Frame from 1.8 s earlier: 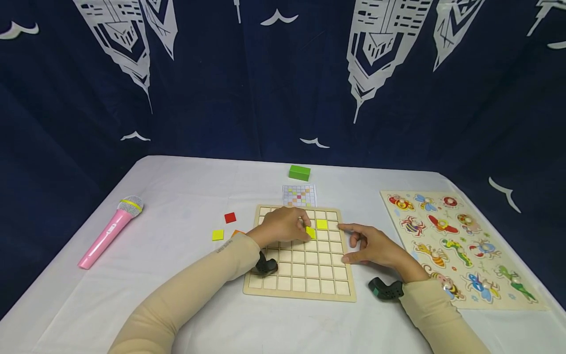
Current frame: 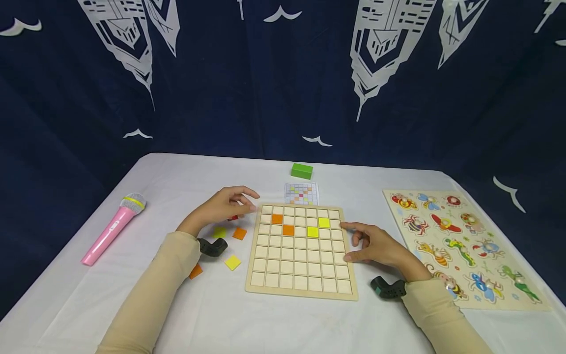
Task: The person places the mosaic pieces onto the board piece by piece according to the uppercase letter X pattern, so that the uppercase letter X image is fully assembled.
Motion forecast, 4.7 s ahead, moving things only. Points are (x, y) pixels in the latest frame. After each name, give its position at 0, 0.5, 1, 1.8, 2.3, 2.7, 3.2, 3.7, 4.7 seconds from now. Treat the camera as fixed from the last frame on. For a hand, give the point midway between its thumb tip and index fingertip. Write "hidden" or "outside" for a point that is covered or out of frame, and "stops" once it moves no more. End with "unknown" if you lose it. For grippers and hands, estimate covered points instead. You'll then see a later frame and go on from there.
red square tile: (233, 218) (233, 218) (233, 218) (238, 214) (236, 209) (242, 205) (255, 205) (271, 210) (294, 238)
left hand: (263, 204) (244, 202) (236, 212) (240, 215) (240, 211) (244, 207) (256, 208) (273, 214) (298, 238)

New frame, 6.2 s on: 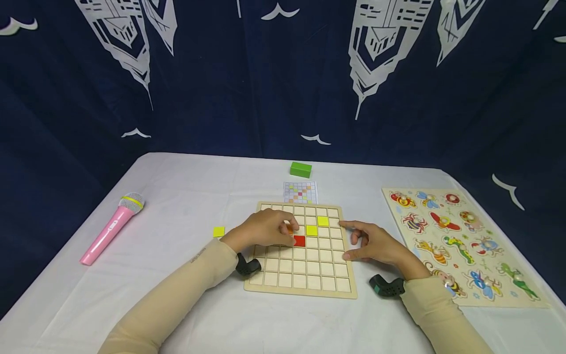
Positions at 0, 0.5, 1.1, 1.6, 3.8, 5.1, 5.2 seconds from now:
yellow square tile: (218, 232) (218, 232) (218, 232) (218, 232) (239, 221) (274, 243) (276, 244)
left hand: (301, 238) (286, 236) (251, 218) (230, 217) (240, 224) (276, 246) (279, 248)

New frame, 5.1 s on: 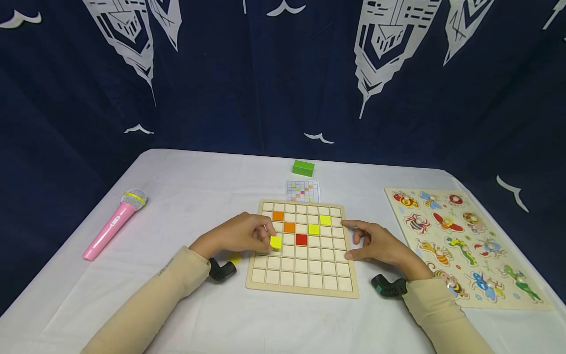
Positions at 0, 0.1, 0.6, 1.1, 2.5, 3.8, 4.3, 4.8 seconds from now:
yellow square tile: (276, 242) (278, 243) (288, 249) stops
orange square tile: (240, 230) (240, 230) (240, 230) (240, 230) (240, 230) (242, 229) (247, 229) (263, 233)
left hand: (278, 245) (281, 246) (289, 251) (288, 249) (244, 231) (245, 232) (250, 231) (265, 235)

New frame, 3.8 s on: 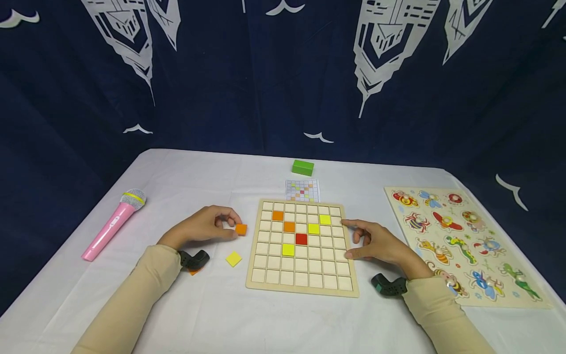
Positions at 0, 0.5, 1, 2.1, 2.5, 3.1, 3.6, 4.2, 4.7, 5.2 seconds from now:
orange square tile: (241, 229) (247, 228) (263, 232) (303, 247) (309, 249) (315, 251) stops
left hand: (245, 232) (250, 231) (265, 234) (306, 249) (312, 250) (318, 253) (319, 252) (298, 239) (264, 242) (240, 249)

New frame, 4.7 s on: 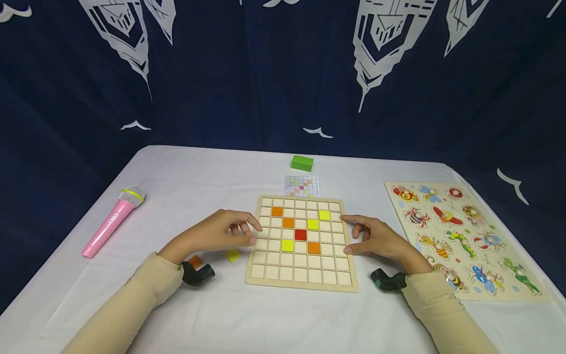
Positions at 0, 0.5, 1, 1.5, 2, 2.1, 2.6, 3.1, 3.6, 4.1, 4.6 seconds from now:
pale yellow square tile: (233, 255) (233, 255) (233, 255) (233, 254) (235, 251) (236, 249) (247, 245) (263, 247) (272, 253) stops
left hand: (263, 238) (239, 245) (237, 256) (237, 256) (239, 253) (240, 253) (249, 249) (267, 250) (276, 255) stops

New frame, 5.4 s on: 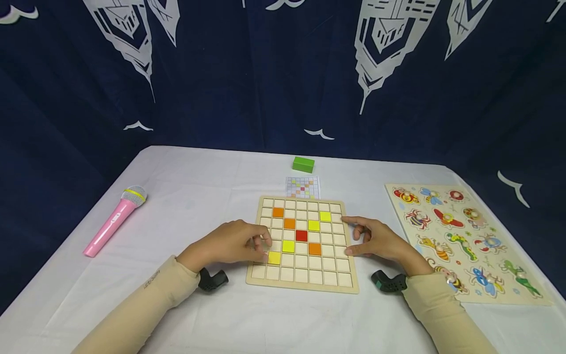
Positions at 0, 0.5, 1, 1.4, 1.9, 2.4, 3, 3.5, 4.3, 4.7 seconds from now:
orange square tile: (195, 262) (195, 262) (195, 262) (195, 262) (201, 260) (209, 253) (231, 245) (254, 246) (294, 254) (309, 258)
left hand: (272, 255) (246, 253) (211, 252) (200, 261) (204, 263) (213, 256) (230, 248) (254, 249) (294, 256) (311, 260)

